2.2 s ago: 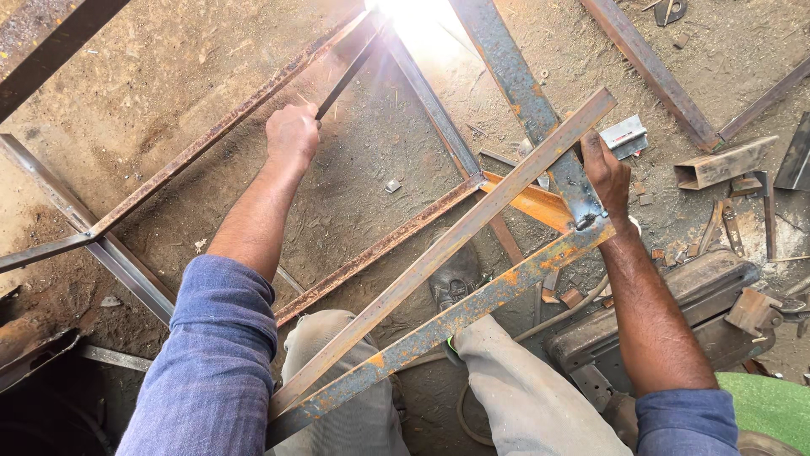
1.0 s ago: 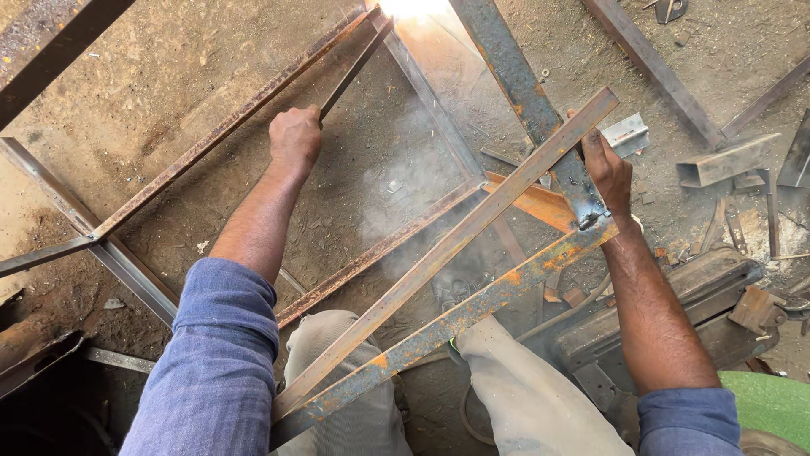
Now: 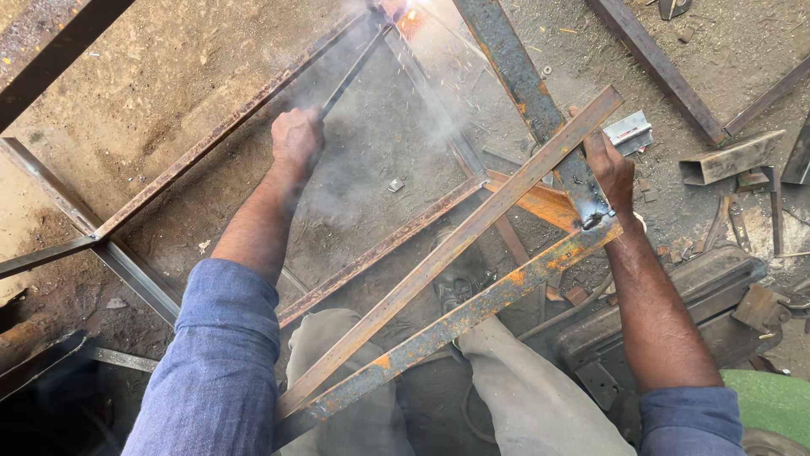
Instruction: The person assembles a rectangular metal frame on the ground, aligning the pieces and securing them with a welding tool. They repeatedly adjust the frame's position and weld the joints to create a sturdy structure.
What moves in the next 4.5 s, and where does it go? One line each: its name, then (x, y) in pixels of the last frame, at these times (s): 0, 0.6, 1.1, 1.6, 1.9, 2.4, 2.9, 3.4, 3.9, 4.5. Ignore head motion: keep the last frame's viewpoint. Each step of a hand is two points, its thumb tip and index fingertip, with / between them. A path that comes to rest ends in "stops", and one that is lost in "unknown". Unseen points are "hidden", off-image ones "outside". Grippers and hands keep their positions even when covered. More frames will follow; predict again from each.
flat steel strip: (351, 75) (355, 74) (354, 68) (351, 74) (355, 70) (350, 71) (338, 59) (336, 85) (252, 73) outside
welding electrode holder: (582, 149) (588, 148) (586, 146) (582, 150) (582, 150) (578, 148) (594, 130) (581, 137) (646, 180) (646, 180)
left hand: (312, 120)/(317, 120) (318, 122)/(321, 122) (318, 119)/(317, 121) (315, 121)/(316, 122) (319, 119)/(319, 119) (317, 117)/(314, 118) (310, 111)/(313, 106) (321, 126)/(305, 112) (243, 121)/(227, 80) outside
right hand: (556, 156)/(578, 108) (579, 145)/(590, 111) (576, 142)/(589, 107) (571, 145)/(585, 115) (589, 145)/(585, 111) (582, 138)/(579, 107) (550, 157)/(605, 105) (576, 157)/(564, 148) outside/(803, 62) outside

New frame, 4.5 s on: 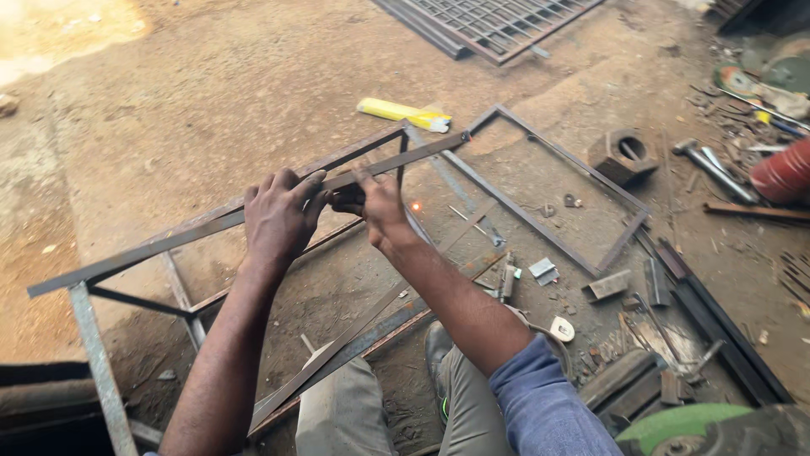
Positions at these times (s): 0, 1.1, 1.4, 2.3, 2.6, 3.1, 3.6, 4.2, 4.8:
flat steel strip: (259, 213) (286, 185) (281, 192) (244, 209) stops
left hand: (328, 194)/(320, 175) (180, 223)/(191, 227) (184, 233)/(188, 239) (153, 244)/(156, 245) stops
right hand: (357, 165)/(346, 174) (363, 142)/(361, 151) (373, 145)/(366, 149) (353, 163)/(350, 164) (351, 163)/(348, 165) (347, 160)/(344, 166) (347, 161)/(342, 166) (345, 159)/(341, 164) (588, 76)/(560, 83)

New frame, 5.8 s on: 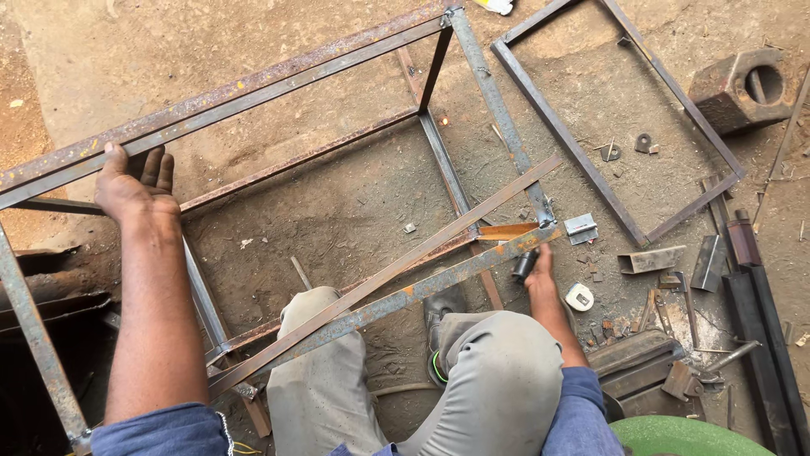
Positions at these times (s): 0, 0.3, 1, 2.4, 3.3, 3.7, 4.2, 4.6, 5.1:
flat steel strip: (230, 108) (223, 105) (219, 101) (217, 99) (221, 99) (221, 99) (218, 100) (240, 85) (230, 88)
welding electrode holder: (529, 256) (627, 233) (573, 198) (541, 192) (543, 193) (538, 192) (562, 186) (188, 258) (45, 237)
left hand: (108, 148)/(125, 149) (105, 145)/(125, 141) (107, 141)/(124, 142) (108, 139)/(126, 137) (110, 138)/(129, 139) (110, 137)/(128, 135) (114, 139)/(133, 134) (136, 122)/(148, 125) (128, 126)/(154, 122)
right hand: (545, 234)/(535, 241) (653, 235)/(614, 225) (519, 236)/(617, 162) (509, 234)/(598, 156) (506, 236)/(592, 156) (506, 236)/(591, 156) (530, 207)/(649, 137) (410, 197)/(500, 64) (191, 279)/(164, 159)

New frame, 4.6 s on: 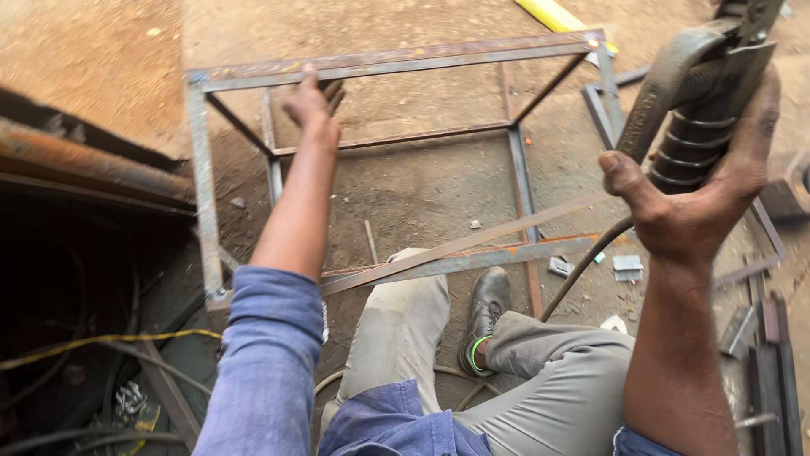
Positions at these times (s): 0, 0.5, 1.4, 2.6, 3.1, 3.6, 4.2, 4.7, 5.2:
flat steel strip: (399, 67) (400, 65) (405, 54) (410, 54) (415, 53) (416, 52) (414, 53) (418, 56) (424, 54)
welding electrode holder: (715, 89) (406, 95) (349, 125) (347, 122) (351, 119) (352, 118) (355, 115) stops
left hand: (309, 67)/(312, 73) (309, 68)/(324, 72) (314, 59)/(333, 77) (314, 55)/(335, 70) (315, 52)/(336, 74) stops
right hand: (611, 169)/(734, 88) (390, 186)/(429, 85) (360, 208)/(375, 108) (360, 207)/(373, 105) (362, 206)/(379, 104) (365, 204)/(378, 105) (367, 204)/(384, 103) stops

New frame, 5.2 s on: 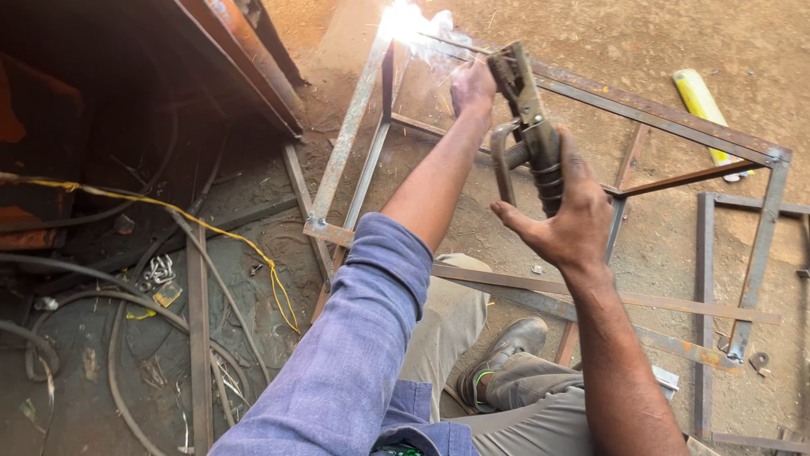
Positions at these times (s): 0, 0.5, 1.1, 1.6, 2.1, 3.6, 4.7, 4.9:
flat steel strip: (580, 95) (527, 108) (545, 110) (538, 104) (531, 115) (535, 116) (530, 113) (536, 106)
welding electrode holder: (533, 129) (605, 165) (743, 285) (803, 325) (770, 309) (771, 305) (797, 292) (809, 265)
left hand: (478, 54)/(489, 77) (466, 75)/(470, 87) (529, 126)/(523, 110) (563, 115)/(577, 122) (560, 128)/(574, 121) (558, 121)/(582, 128) (557, 117)/(574, 127) (560, 113)/(583, 120)
right hand: (496, 208)/(565, 129) (549, 241)/(647, 172) (658, 341)/(792, 297) (702, 367)/outside (678, 358)/outside (682, 355)/outside (697, 335)/outside (693, 318)/outside

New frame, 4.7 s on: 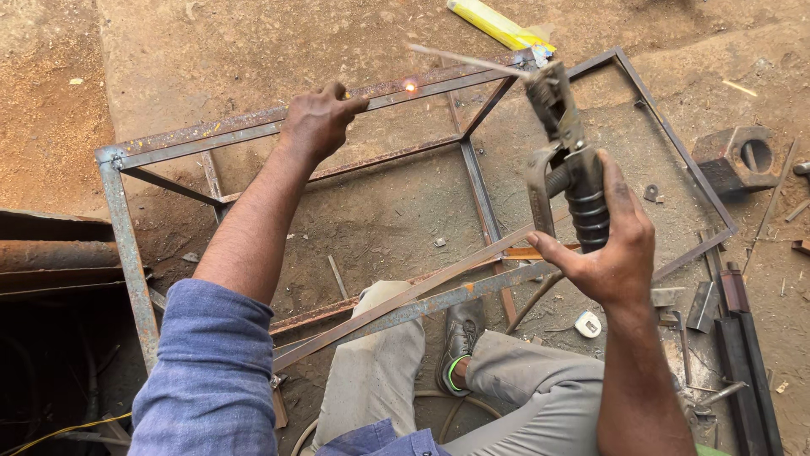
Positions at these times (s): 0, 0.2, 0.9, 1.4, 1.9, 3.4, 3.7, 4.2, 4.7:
flat steel strip: (319, 119) (321, 109) (337, 95) (335, 94) (337, 94) (331, 95) (330, 96) (335, 97) (359, 106)
welding electrode holder: (571, 155) (550, 139) (425, 167) (422, 161) (420, 159) (420, 151) (419, 151) (449, 142) (766, 289)
left hand: (343, 108)/(365, 105) (344, 101)/(368, 94) (327, 113)/(327, 95) (245, 127)/(225, 114) (217, 102)/(226, 109) (246, 116)/(229, 103) (216, 104)/(226, 102) (253, 119)/(236, 105) (269, 134)/(239, 86)
right hand: (532, 235)/(600, 151) (507, 234)/(577, 144) (424, 255)/(457, 157) (422, 249)/(449, 151) (419, 247)/(445, 149) (418, 238)/(445, 141) (419, 239)/(446, 142) (436, 226)/(477, 131) (653, 278)/(693, 265)

